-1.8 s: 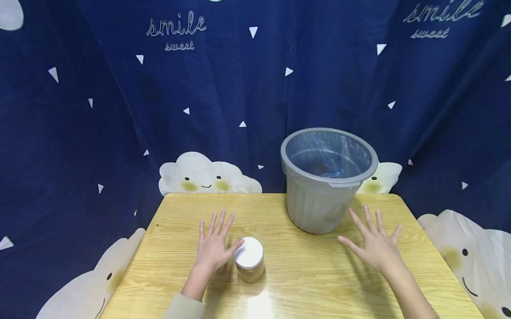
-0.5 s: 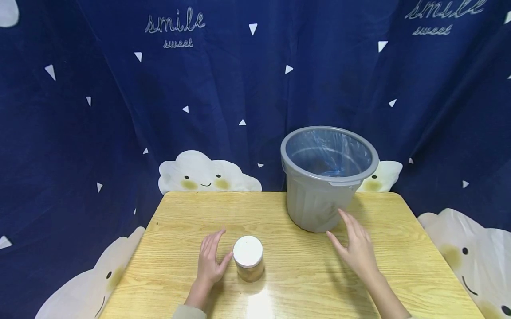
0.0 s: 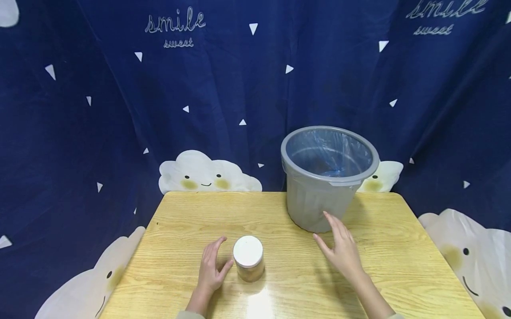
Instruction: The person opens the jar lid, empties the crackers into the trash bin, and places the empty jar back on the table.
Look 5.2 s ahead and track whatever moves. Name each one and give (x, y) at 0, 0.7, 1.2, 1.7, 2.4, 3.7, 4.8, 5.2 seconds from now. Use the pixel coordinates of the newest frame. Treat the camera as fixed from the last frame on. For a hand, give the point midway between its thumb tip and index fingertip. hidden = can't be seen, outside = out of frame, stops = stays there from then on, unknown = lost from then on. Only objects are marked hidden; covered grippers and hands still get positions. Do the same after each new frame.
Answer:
left hand: (230, 248) (234, 255) (239, 256) (243, 259) (246, 257) stops
right hand: (322, 224) (300, 229) (287, 234) (278, 236) (269, 240) (251, 250) (247, 254) unknown

